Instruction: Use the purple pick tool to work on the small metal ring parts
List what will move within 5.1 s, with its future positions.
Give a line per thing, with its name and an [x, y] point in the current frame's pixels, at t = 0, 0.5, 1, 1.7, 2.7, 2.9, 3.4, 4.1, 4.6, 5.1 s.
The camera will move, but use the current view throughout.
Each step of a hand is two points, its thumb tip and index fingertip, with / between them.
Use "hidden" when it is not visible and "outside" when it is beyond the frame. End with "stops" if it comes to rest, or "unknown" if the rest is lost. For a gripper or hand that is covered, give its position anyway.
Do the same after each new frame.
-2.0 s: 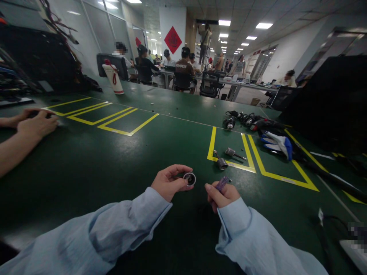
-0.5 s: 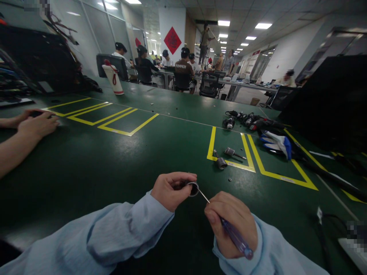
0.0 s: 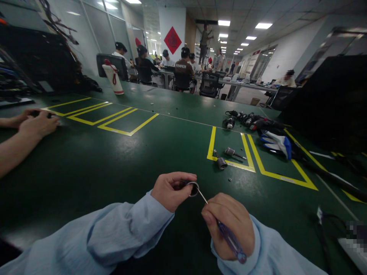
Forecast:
purple-handled pick tool: [224, 228] [220, 190] [213, 191] [232, 206] [215, 229] [228, 216] [210, 167] [213, 163] [211, 161] [210, 161]
cylindrical metal ring part: [192, 189] [180, 173] [182, 172] [193, 183] [191, 187] [188, 178] [186, 153] stops
left hand: [194, 186]/[198, 181] [185, 171]/[184, 167] [186, 172]/[186, 165] [194, 187]/[195, 174] [191, 186]/[196, 183] [193, 181]/[195, 171] [193, 158]/[192, 149] [195, 155]/[190, 154] stops
right hand: [205, 215]/[201, 220] [209, 181]/[206, 192] [201, 184]/[201, 196] [218, 198]/[211, 209] [200, 214]/[195, 219] [210, 207]/[203, 210] [216, 161]/[207, 162] [204, 155]/[200, 160] [208, 155]/[202, 158] [209, 155]/[202, 157]

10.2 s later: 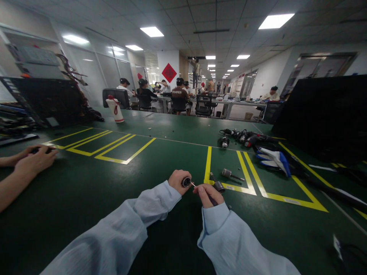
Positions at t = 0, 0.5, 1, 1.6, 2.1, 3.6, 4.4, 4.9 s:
purple-handled pick tool: [208, 196] [207, 192] [205, 190] [204, 188] [205, 189] [213, 199] [270, 186] [285, 191]
cylindrical metal ring part: [186, 182] [186, 182] [185, 179] [183, 178] [184, 179] [201, 199] [261, 184] [270, 186]
left hand: [192, 184]/[189, 183] [193, 183]/[189, 183] [194, 180]/[187, 181] [192, 178]/[187, 180] [194, 181]/[187, 181] [202, 201]/[201, 187] [211, 194]/[206, 179] [224, 195]/[227, 182]
right hand: [199, 188]/[192, 191] [202, 183]/[197, 187] [204, 181]/[198, 185] [204, 181]/[198, 184] [204, 179]/[199, 184] [198, 200]/[204, 190] [260, 181]/[266, 181] [276, 187]/[282, 187]

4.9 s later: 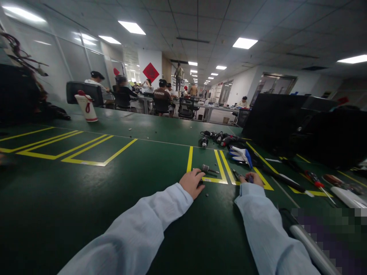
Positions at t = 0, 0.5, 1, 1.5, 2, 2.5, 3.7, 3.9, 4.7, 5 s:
purple-handled pick tool: [247, 179] [249, 179] [209, 195] [194, 216] [207, 198] [209, 198] [205, 214] [206, 214] [199, 222] [198, 224]
cylindrical metal ring part: [199, 182] [191, 192] [176, 208] [173, 200] [172, 198] [172, 201] [171, 195] [171, 195] [175, 201] [175, 201]
left hand: [203, 186]/[205, 175] [191, 198]/[196, 193] [173, 215]/[180, 202] [173, 207]/[175, 194] [171, 205]/[175, 193] [170, 207]/[177, 195] [170, 202]/[173, 190] [170, 202]/[173, 190] [173, 208]/[181, 198] [172, 208]/[181, 198]
right hand: [241, 176]/[246, 176] [243, 175]/[248, 175] [206, 196]/[204, 190] [193, 222]/[185, 211] [207, 202]/[200, 196] [206, 196]/[201, 192] [195, 204]/[195, 221] [195, 204]/[195, 220] [189, 219]/[185, 222] [188, 220]/[184, 224]

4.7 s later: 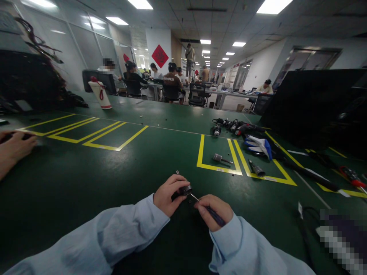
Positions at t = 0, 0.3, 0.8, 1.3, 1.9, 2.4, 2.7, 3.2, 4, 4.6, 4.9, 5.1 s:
purple-handled pick tool: [210, 212] [209, 214] [212, 214] [216, 209] [220, 200] [225, 205] [219, 219] [212, 239] [228, 203] [224, 203] [225, 201] [224, 200]
cylindrical metal ring part: [185, 188] [185, 188] [184, 188] [180, 181] [183, 185] [184, 191] [185, 195] [184, 197] stops
left hand: [183, 195]/[191, 186] [182, 195]/[191, 186] [181, 195]/[190, 186] [181, 188]/[181, 176] [185, 194]/[184, 179] [185, 199]/[187, 183] [186, 201]/[189, 185] [185, 199]/[187, 191] [184, 197]/[184, 189] stops
right hand: [200, 208]/[196, 211] [199, 209]/[195, 212] [202, 208]/[199, 215] [206, 199]/[204, 215] [210, 189]/[212, 204] [220, 191]/[219, 209] [209, 210]/[204, 224] [199, 227]/[195, 235] [217, 189]/[219, 209] [214, 191]/[215, 208] [215, 189]/[214, 203] [214, 187]/[214, 202]

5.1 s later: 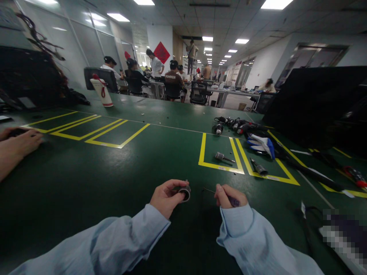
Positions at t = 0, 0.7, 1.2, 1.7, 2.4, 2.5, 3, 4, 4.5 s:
purple-handled pick tool: [227, 198] [225, 192] [226, 195] [227, 195] [218, 220] [215, 221] [213, 235] [215, 227] [214, 229]
right hand: [216, 185]/[216, 200] [218, 180]/[216, 194] [218, 183]/[215, 198] [216, 184]/[219, 201] [209, 213]/[204, 222] [206, 214]/[202, 222] [202, 224]/[199, 232] [205, 219]/[199, 226] [203, 221]/[199, 226]

